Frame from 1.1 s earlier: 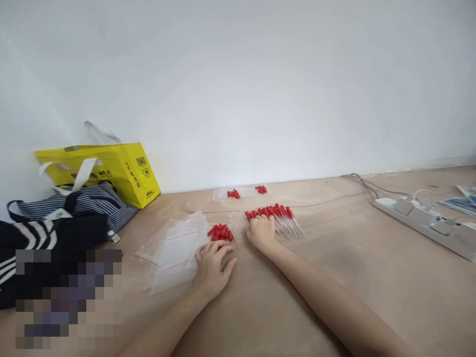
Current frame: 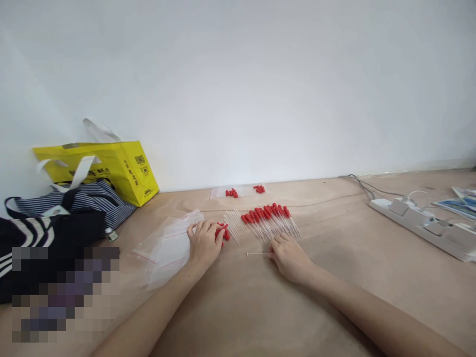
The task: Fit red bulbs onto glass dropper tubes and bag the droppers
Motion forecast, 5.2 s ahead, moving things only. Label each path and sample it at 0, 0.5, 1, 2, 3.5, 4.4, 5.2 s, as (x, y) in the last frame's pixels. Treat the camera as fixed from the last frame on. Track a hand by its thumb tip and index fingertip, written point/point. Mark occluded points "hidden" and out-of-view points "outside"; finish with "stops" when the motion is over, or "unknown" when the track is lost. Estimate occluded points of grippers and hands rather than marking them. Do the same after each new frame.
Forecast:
glass dropper tube: (258, 254) (255, 258) (250, 258) (247, 267) hidden hidden hidden
red rubber bulb: hidden (216, 245) (216, 245) (216, 245) (218, 244) (232, 253) (229, 254)
left hand: (223, 231)/(223, 234) (236, 268)/(242, 260) (236, 257)/(239, 258) (239, 268)/(241, 274) (218, 246)/(220, 245) (229, 256)/(229, 255) (234, 254)/(236, 256)
right hand: (271, 253)/(271, 254) (263, 257)/(266, 259) (258, 259)/(255, 266) (255, 266)/(252, 273) (232, 238)/(239, 239) (263, 257)/(268, 252) (256, 259)/(247, 260)

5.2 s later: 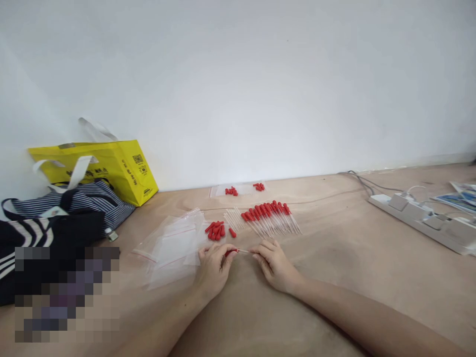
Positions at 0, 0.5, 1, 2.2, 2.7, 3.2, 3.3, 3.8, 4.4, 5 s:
red rubber bulb: (230, 252) (228, 252) (234, 262) hidden hidden hidden hidden hidden hidden hidden
red rubber bulb: (233, 233) (233, 233) (233, 233) (233, 233) (231, 230) (239, 231) (246, 233) (262, 240) (262, 248) (256, 253)
glass dropper tube: hidden hidden hidden hidden hidden hidden hidden hidden (235, 246) (239, 257)
left hand: (234, 252)/(237, 253) (233, 251)/(236, 251) (238, 262)/(240, 267) (228, 252)/(230, 246) (220, 238)/(221, 236) (229, 216)/(222, 221) (230, 216)/(224, 219) (235, 232)/(236, 232) (229, 239)/(226, 229) (236, 257)/(234, 261)
right hand: (256, 256)/(248, 257) (253, 259)/(245, 260) (258, 260)/(251, 264) (257, 219)/(258, 219) (229, 233)/(236, 234) (240, 235)/(245, 237) (247, 236)/(251, 239) (265, 244)/(269, 248) (264, 251)/(266, 250) (256, 256)/(253, 254)

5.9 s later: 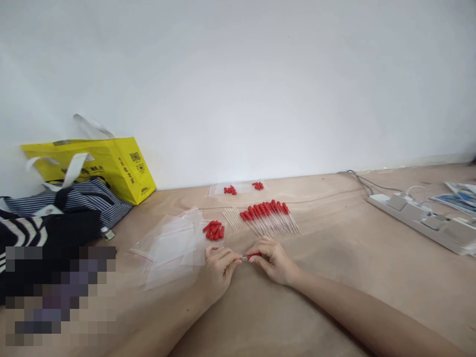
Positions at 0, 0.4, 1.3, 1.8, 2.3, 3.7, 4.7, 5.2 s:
red rubber bulb: (254, 256) (252, 258) (256, 259) (258, 259) (274, 242) (252, 212) hidden hidden
glass dropper tube: (242, 258) (242, 260) (243, 261) (242, 260) (251, 239) (257, 232) hidden hidden
left hand: (238, 259)/(242, 263) (238, 259)/(242, 266) (235, 261)/(238, 269) (236, 260)/(240, 268) (235, 219)/(238, 213) (250, 224)/(251, 226) (228, 211)/(229, 213) (208, 228)/(207, 228)
right hand: (250, 257)/(246, 261) (248, 260)/(245, 264) (250, 262)/(247, 264) (247, 263)/(241, 262) (263, 242)/(260, 243) (252, 209)/(256, 210) (248, 218)/(250, 221) (238, 225)/(243, 226)

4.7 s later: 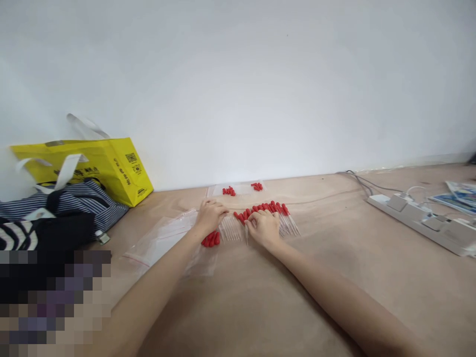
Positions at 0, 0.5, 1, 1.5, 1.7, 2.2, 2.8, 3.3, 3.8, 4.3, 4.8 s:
red rubber bulb: hidden hidden (208, 229) (225, 260) (224, 260) (232, 252) (230, 258) (233, 268) (234, 268) (248, 219) hidden
glass dropper tube: hidden hidden hidden hidden (237, 224) (254, 253) (246, 260) (247, 265) (247, 266) (256, 231) hidden
left hand: (227, 213)/(228, 215) (206, 231)/(205, 230) (215, 227)/(209, 231) (222, 264)/(223, 263) (227, 262)/(229, 260) (233, 255)/(236, 252) (234, 259)/(238, 260) (241, 267)/(241, 273) (240, 267)/(242, 273) (217, 247)/(216, 235) (215, 248)/(215, 238)
right hand: (247, 220)/(249, 223) (238, 227)/(242, 228) (240, 226)/(244, 227) (239, 228)/(242, 229) (238, 226)/(242, 229) (265, 259)/(260, 262) (256, 265)/(250, 269) (263, 266)/(253, 269) (255, 265)/(249, 269) (260, 231)/(256, 231) (252, 221)/(256, 222)

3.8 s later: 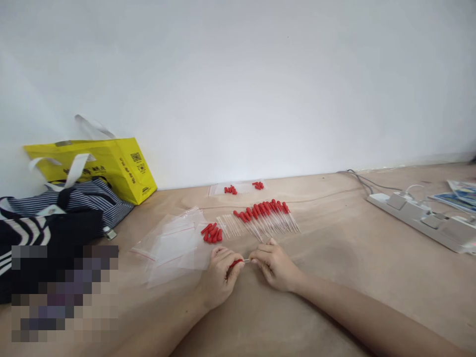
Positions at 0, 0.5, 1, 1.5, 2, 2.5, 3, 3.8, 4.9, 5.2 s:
red rubber bulb: (236, 263) (249, 216) hidden hidden hidden hidden hidden hidden hidden hidden
glass dropper tube: (248, 261) (257, 228) hidden hidden hidden hidden hidden hidden hidden hidden
red rubber bulb: hidden hidden hidden hidden (206, 233) (229, 251) (231, 252) (231, 249) (235, 263) (238, 237)
glass dropper tube: hidden hidden hidden hidden hidden (257, 250) (253, 252) (246, 249) (245, 261) (250, 242)
left hand: (241, 262)/(243, 268) (219, 243)/(218, 232) (217, 244)/(217, 234) (212, 241)/(212, 232) (212, 234)/(210, 233) (221, 252)/(224, 252) (232, 254)/(231, 256) (233, 251)/(237, 250) (239, 262)/(242, 266) (227, 247)/(227, 234)
right hand: (256, 259)/(250, 264) (261, 228)/(257, 228) (253, 218)/(257, 220) (239, 225)/(240, 226) (237, 222)/(241, 224) (270, 250)/(272, 255) (263, 252)/(267, 253) (254, 253)/(248, 256) (257, 261)/(246, 263) (254, 242)/(254, 246)

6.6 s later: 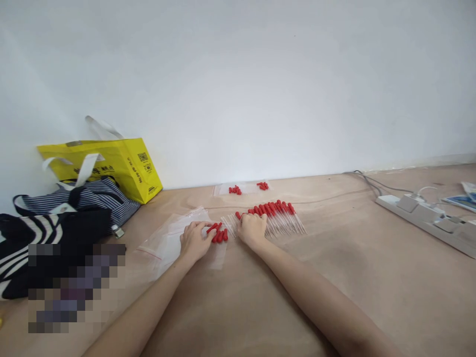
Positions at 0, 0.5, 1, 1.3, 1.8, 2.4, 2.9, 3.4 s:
red rubber bulb: (210, 229) (208, 224) (220, 227) (240, 259) (242, 251) (240, 259) (239, 261) (236, 255)
glass dropper tube: hidden hidden (255, 234) (261, 245) (256, 252) (254, 258) (252, 260) (250, 255)
left hand: (213, 230)/(212, 226) (217, 225)/(215, 227) (222, 234)/(224, 232) (237, 262)/(239, 259) (243, 252)/(245, 255) (244, 258)/(246, 261) (246, 261)/(247, 266) (244, 255)/(245, 255)
right hand: (242, 223)/(242, 224) (240, 224)/(242, 226) (264, 239)/(258, 239) (272, 250)/(265, 252) (267, 254)/(263, 259) (270, 258)/(261, 263) (262, 260)/(255, 265) (255, 257)/(253, 260)

